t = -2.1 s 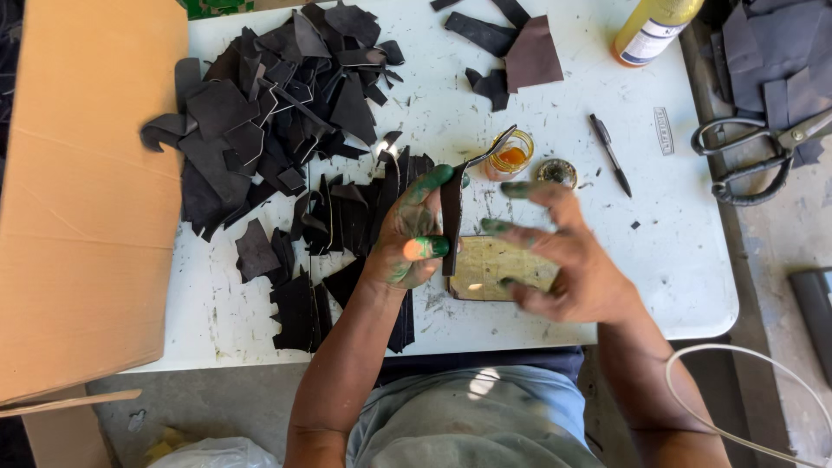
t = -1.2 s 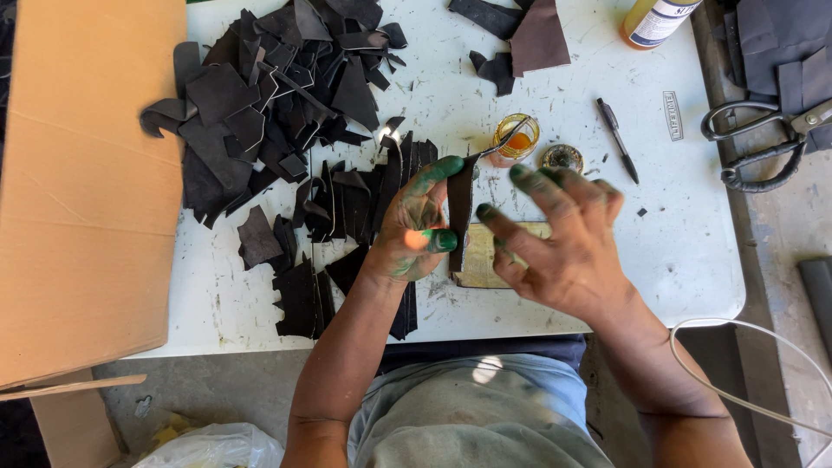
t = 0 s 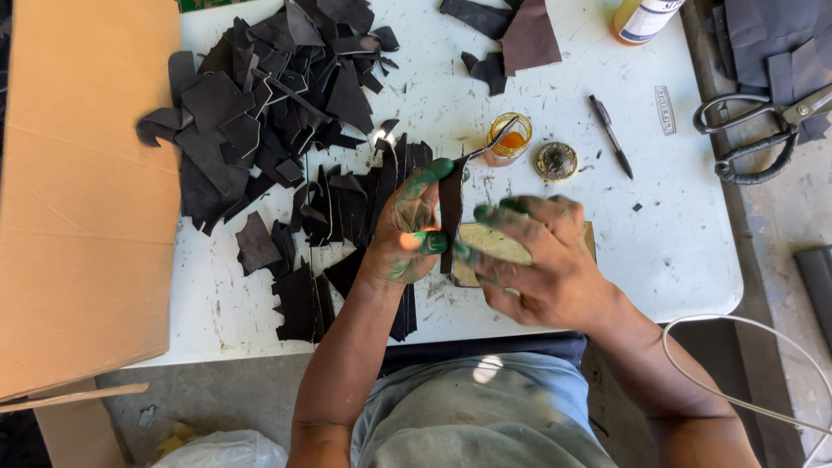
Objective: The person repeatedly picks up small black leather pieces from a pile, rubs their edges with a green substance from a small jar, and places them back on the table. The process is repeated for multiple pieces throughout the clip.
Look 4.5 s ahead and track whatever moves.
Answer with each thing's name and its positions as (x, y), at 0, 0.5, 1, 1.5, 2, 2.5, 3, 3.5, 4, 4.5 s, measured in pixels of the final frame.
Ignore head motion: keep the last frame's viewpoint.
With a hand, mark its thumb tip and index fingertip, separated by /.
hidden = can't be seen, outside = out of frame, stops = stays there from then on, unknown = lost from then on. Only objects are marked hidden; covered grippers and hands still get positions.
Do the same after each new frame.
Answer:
long black leather strip: (451, 199) (452, 208) (453, 201) (454, 231) (456, 202) (332, 157) (362, 203) (374, 216) (383, 212) (383, 212)
left hand: (440, 245)/(444, 168) (435, 253)/(450, 172) (438, 224)/(442, 179) (445, 260)/(453, 191) (454, 230)/(442, 166) (340, 201)/(287, 151) (342, 204)/(350, 192) (348, 201)/(370, 198) (322, 111)/(325, 93) (356, 83)/(349, 76)
right hand: (489, 277)/(473, 254) (496, 238)/(480, 202) (496, 256)/(469, 228) (511, 222)/(482, 189) (527, 231)/(528, 175) (535, 303)/(544, 254) (510, 288)/(514, 236) (512, 282)/(512, 234) (537, 187)/(536, 140) (512, 176)/(517, 141)

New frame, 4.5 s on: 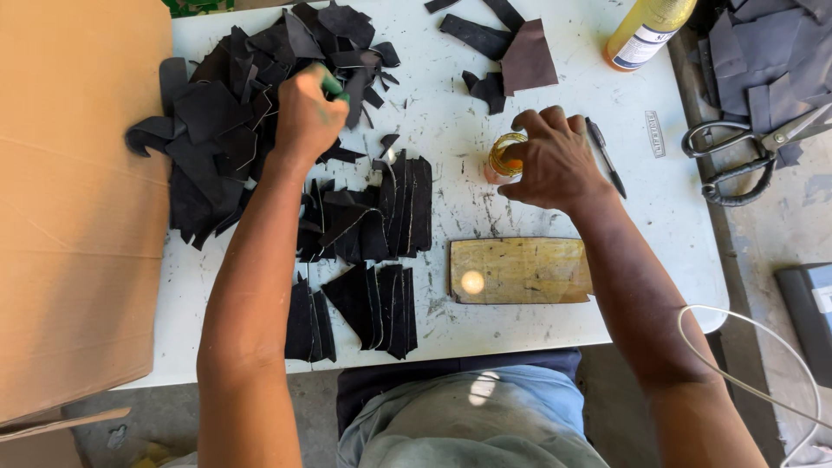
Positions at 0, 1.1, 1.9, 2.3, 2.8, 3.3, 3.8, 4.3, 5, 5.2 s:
triangular black leather piece: hidden (469, 252) (454, 274) (450, 273) (444, 270) (449, 245) (449, 242) (454, 235) (452, 246) (450, 242)
left hand: (344, 100)/(337, 93) (455, 245)/(464, 211) (452, 253)/(454, 213) (447, 252)/(451, 210) (442, 243)/(445, 204) (445, 251)/(439, 209) (434, 256)/(446, 202) (442, 268)/(453, 193) (443, 275)/(445, 210) (445, 269)/(439, 204)
right hand: (502, 195)/(506, 161) (484, 191)/(503, 134) (504, 276)/(487, 227) (490, 279)/(481, 230) (496, 302)/(479, 250) (480, 274)/(505, 206) (477, 319)/(470, 257) (486, 340)/(470, 286) (489, 303)/(487, 240) (485, 322)/(479, 269)

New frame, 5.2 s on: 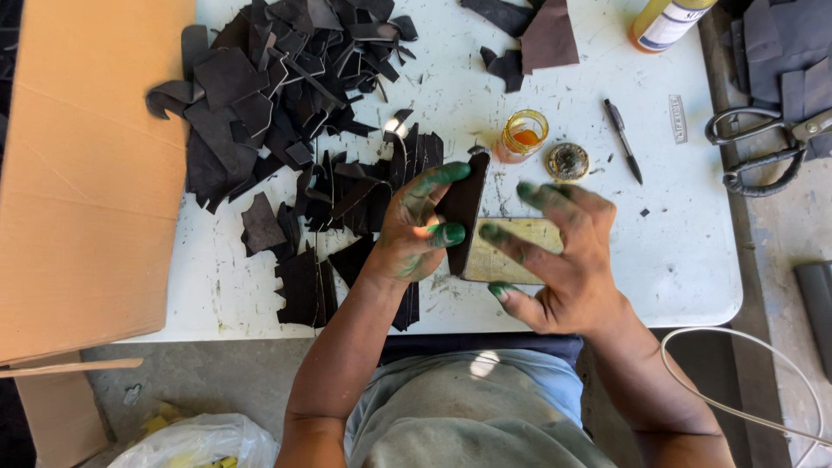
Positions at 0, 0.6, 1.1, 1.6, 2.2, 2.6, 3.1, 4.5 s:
triangular black leather piece: (463, 211) (457, 193) (462, 205) (455, 207) (460, 244) (468, 224) (473, 251) (436, 248)
left hand: (456, 237)/(454, 171) (466, 218)/(440, 183) (453, 232)/(449, 178) (450, 233)/(450, 179) (459, 231)/(459, 200) (459, 226)/(450, 201) (468, 254)/(472, 203) (433, 212)/(432, 202)
right hand: (493, 291)/(490, 238) (505, 281)/(482, 234) (500, 272)/(469, 251) (494, 286)/(471, 269) (550, 219)/(538, 183) (517, 241)/(540, 175) (511, 258)/(502, 200) (506, 181)/(558, 114)

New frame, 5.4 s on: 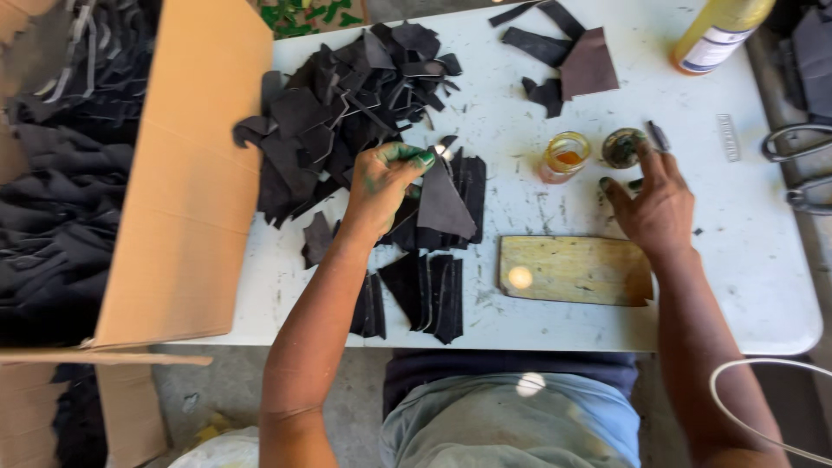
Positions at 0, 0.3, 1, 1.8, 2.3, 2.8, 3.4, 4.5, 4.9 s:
triangular black leather piece: (442, 204) (428, 201) (381, 225) (338, 293) stops
wide black leather piece: (298, 110) (298, 110) (298, 110) (298, 110) (315, 122) (332, 134) (478, 188) (497, 223) (495, 220)
stained round jar lid: (623, 147) (616, 177) (597, 178) stops
left hand: (427, 158)/(426, 159) (407, 158)/(407, 159) (365, 201)/(364, 194) (341, 337)/(336, 310) (296, 126)/(308, 97) (313, 117)/(301, 110) (479, 203)/(451, 137) (482, 237)/(498, 194) (484, 232)/(497, 191)
right hand: (607, 182)/(640, 129) (605, 183)/(640, 122) (616, 181)/(627, 135) (637, 161)/(669, 115) (563, 192)/(561, 150) (573, 196)/(572, 156) (510, 222)/(551, 148) (536, 255)/(539, 201) (524, 277)/(522, 223)

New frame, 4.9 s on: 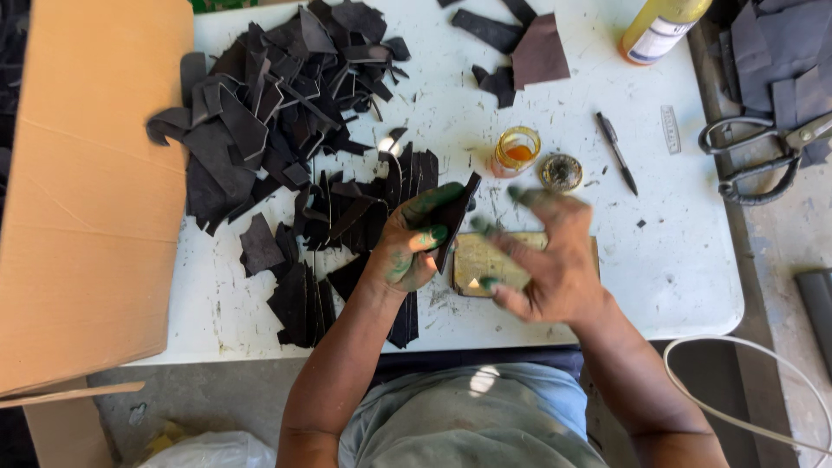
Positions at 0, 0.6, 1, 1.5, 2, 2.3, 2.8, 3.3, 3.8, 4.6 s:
wide black leather piece: (451, 221) (430, 202) (440, 190) (417, 205) (411, 210) (459, 230) (460, 225) (458, 219) (456, 226) (434, 206)
left hand: (440, 233)/(453, 189) (426, 235)/(432, 178) (436, 219)/(442, 168) (416, 233)/(415, 181) (415, 241)/(416, 191) (451, 260)/(460, 211) (445, 253)/(458, 199) (447, 246)/(457, 191) (445, 253)/(456, 197) (438, 234)/(435, 191)
right hand: (482, 282)/(479, 226) (529, 172)/(522, 148) (474, 269)/(464, 218) (519, 189)/(520, 153) (532, 201)/(531, 170) (526, 271)/(513, 214) (501, 290)/(483, 246) (488, 305)/(476, 268) (491, 286)/(480, 250) (506, 284)/(502, 243)

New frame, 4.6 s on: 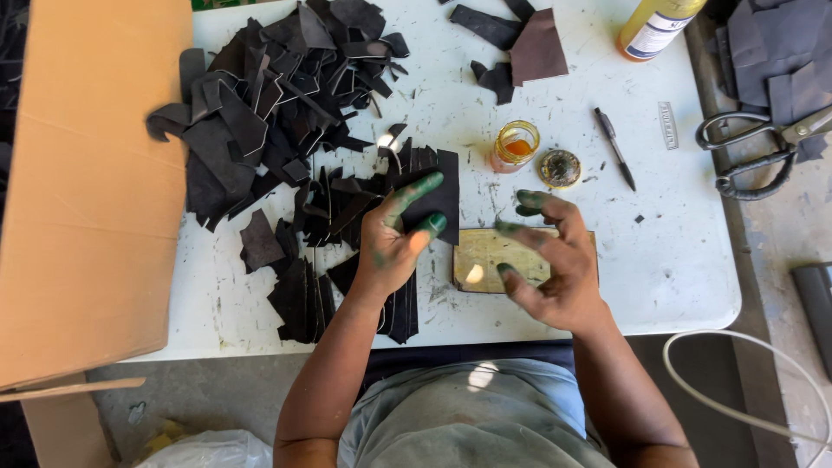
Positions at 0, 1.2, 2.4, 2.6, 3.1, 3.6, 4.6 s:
wide black leather piece: (435, 198) (325, 187) hidden hidden hidden hidden hidden
angular black leather piece: hidden hidden hidden hidden hidden (371, 125) (450, 206)
left hand: (438, 227)/(436, 184) (317, 193)/(307, 180) (230, 146)/(236, 128) (237, 120)/(239, 120) (220, 119)/(225, 115) (376, 154)/(319, 80) (435, 216)/(443, 171)
right hand: (506, 275)/(503, 234) (526, 259)/(547, 201) (523, 181)/(529, 138) (510, 169)/(511, 137) (524, 176)/(523, 137) (501, 160)/(525, 88) (526, 248)/(505, 183)

